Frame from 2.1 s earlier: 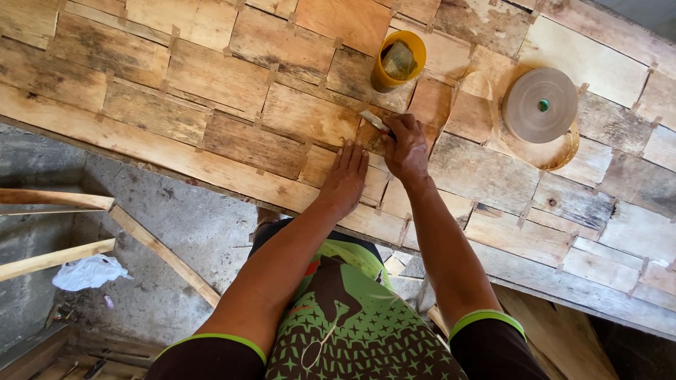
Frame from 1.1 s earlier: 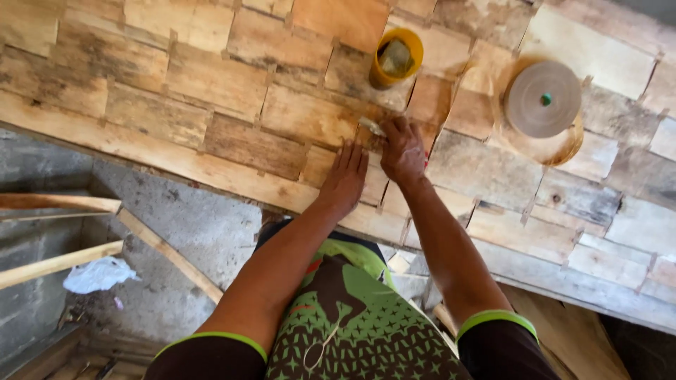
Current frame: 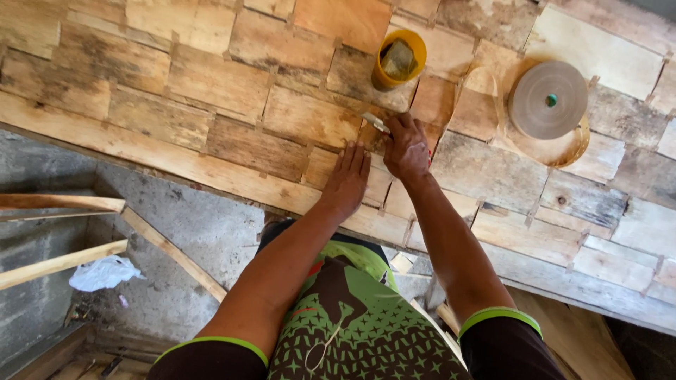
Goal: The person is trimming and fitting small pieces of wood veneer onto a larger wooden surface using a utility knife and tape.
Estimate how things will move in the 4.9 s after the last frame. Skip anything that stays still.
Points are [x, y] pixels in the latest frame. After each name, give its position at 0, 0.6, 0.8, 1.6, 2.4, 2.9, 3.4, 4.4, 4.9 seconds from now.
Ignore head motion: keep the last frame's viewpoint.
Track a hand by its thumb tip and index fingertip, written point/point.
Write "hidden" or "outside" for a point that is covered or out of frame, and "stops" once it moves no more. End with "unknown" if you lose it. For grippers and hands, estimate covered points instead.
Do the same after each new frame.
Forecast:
red utility knife: [384, 129] [387, 136] [386, 130] [386, 135] [383, 128] [380, 135] [398, 129] [362, 131] [357, 130]
left hand: [359, 180]/[366, 152] [366, 189]/[369, 155] [367, 182]/[368, 150] [362, 184]/[366, 153] [365, 183]/[365, 151] [364, 186]/[364, 149] [363, 186]/[364, 148] [304, 101]/[303, 97] [323, 137]/[326, 139]
right hand: [387, 136]/[384, 120] [389, 140]/[387, 124] [387, 141]/[385, 126] [388, 147]/[386, 131] [387, 136]/[385, 120] [384, 146]/[378, 128] [395, 138]/[398, 125] [357, 134]/[360, 132] [357, 125]/[361, 126]

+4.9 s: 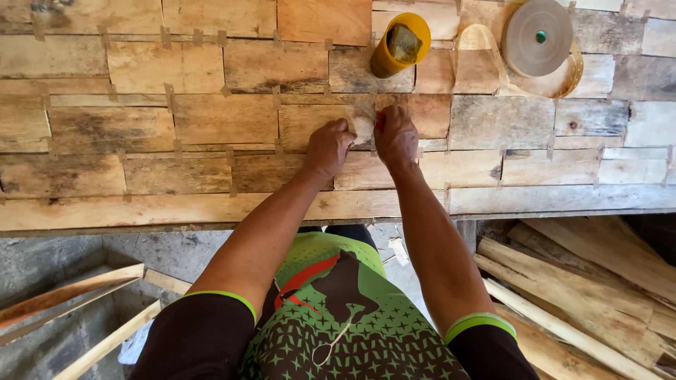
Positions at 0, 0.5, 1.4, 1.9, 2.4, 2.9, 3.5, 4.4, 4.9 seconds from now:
red utility knife: [380, 122] [390, 174] [442, 282] [437, 288] [432, 187] [390, 116] [387, 105] [387, 113] [383, 122]
left hand: [351, 140]/[355, 141] [366, 162]/[371, 161] [363, 156]/[359, 112] [360, 152]/[357, 105] [351, 144]/[367, 116] [344, 151]/[366, 117] [345, 150]/[364, 115] [345, 150]/[361, 117] [347, 148]/[358, 94]
right hand: [380, 118]/[384, 118] [377, 162]/[376, 162] [446, 265]/[448, 265] [457, 273]/[458, 282] [425, 186]/[436, 182] [384, 118]/[385, 104] [381, 106]/[381, 97] [384, 115]/[382, 107] [380, 122]/[380, 116]

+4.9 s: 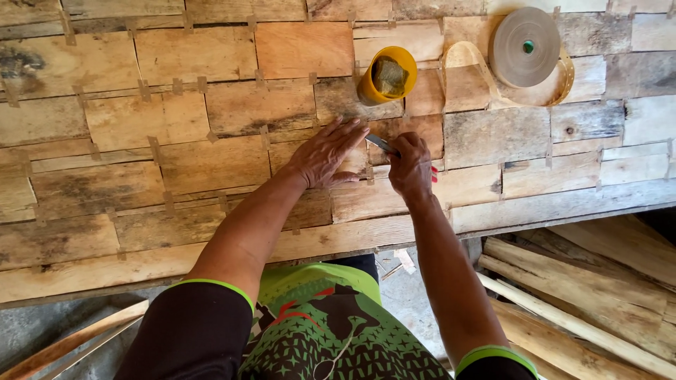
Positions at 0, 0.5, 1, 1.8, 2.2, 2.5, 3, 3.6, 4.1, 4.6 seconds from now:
red utility knife: [394, 151] [392, 154] [391, 160] [386, 173] [397, 157] [420, 196] [429, 246] [459, 265] [480, 273] [542, 253]
left hand: [359, 182]/[365, 126] [362, 176]/[368, 123] [363, 176]/[369, 122] [363, 178]/[367, 123] [365, 175]/[367, 121] [361, 167]/[355, 118] [329, 170]/[326, 171] [403, 240]/[402, 241] [445, 132]/[438, 93] [496, 188]/[509, 162]
right hand: [390, 151]/[390, 146] [389, 157]/[391, 147] [386, 163]/[390, 155] [381, 171]/[385, 166] [395, 156]/[396, 150] [411, 193]/[421, 187] [422, 246]/[431, 241] [456, 266]/[469, 261] [479, 270]/[490, 265] [546, 248]/[556, 239]

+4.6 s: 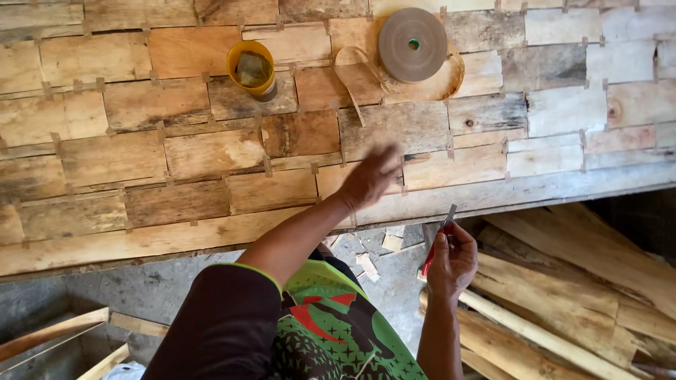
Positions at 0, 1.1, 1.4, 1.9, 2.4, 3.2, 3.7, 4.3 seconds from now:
red utility knife: [438, 241] [399, 220] [374, 209] [354, 202] [356, 197] [331, 118] [318, 88] [321, 91]
yellow plastic cup with sponge: [252, 70] [253, 89] [181, 100] [151, 102] [143, 93] stops
left hand: [400, 180]/[409, 154] [281, 98]/[244, 79] [223, 102]/[177, 91] [198, 107]/[148, 95] [291, 145]/[272, 120] [323, 145]/[303, 110] stops
right hand: [441, 235]/[450, 226] [398, 217]/[406, 207] [373, 206]/[378, 194] [353, 197]/[357, 186] [355, 194]/[360, 185] [328, 120]/[329, 111] [317, 92]/[312, 81] [322, 96]/[316, 90]

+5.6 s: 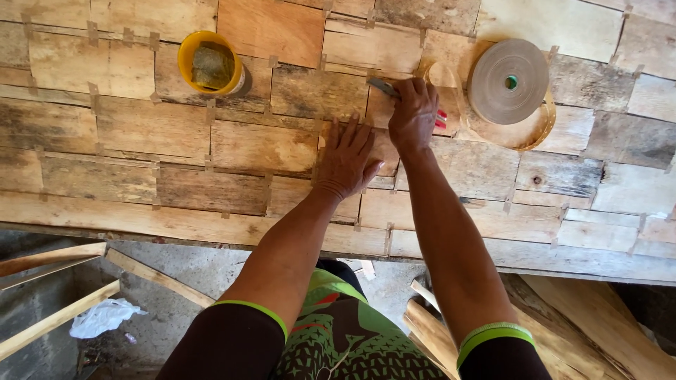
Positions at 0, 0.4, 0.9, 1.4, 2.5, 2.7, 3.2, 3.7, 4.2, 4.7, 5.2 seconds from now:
red utility knife: [398, 97] [399, 100] [397, 112] [394, 110] [404, 125] [403, 122] [473, 163] [403, 149] [398, 128] [395, 116] [393, 110]
right hand: [400, 95]/[397, 88] [400, 101]/[394, 94] [398, 112]/[395, 106] [395, 109]/[392, 105] [396, 133]/[405, 116] [405, 122]/[402, 118] [451, 164]/[490, 149] [397, 153]/[405, 138] [405, 133]/[408, 118] [390, 120]/[397, 102] [398, 118]/[396, 97]

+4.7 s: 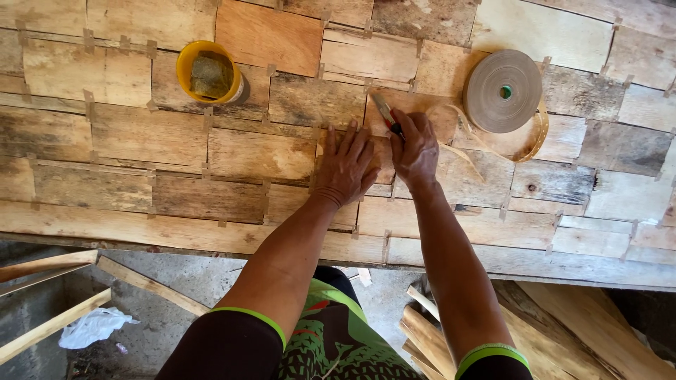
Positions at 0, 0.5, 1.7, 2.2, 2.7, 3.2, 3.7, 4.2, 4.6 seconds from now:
right hand: [390, 128]/[396, 111] [397, 126]/[395, 106] [395, 128]/[397, 111] [401, 127]/[393, 107] [398, 130]/[391, 112] [398, 128]/[393, 113] [395, 120]/[390, 113] [390, 130]/[390, 123] [385, 131]/[389, 117]

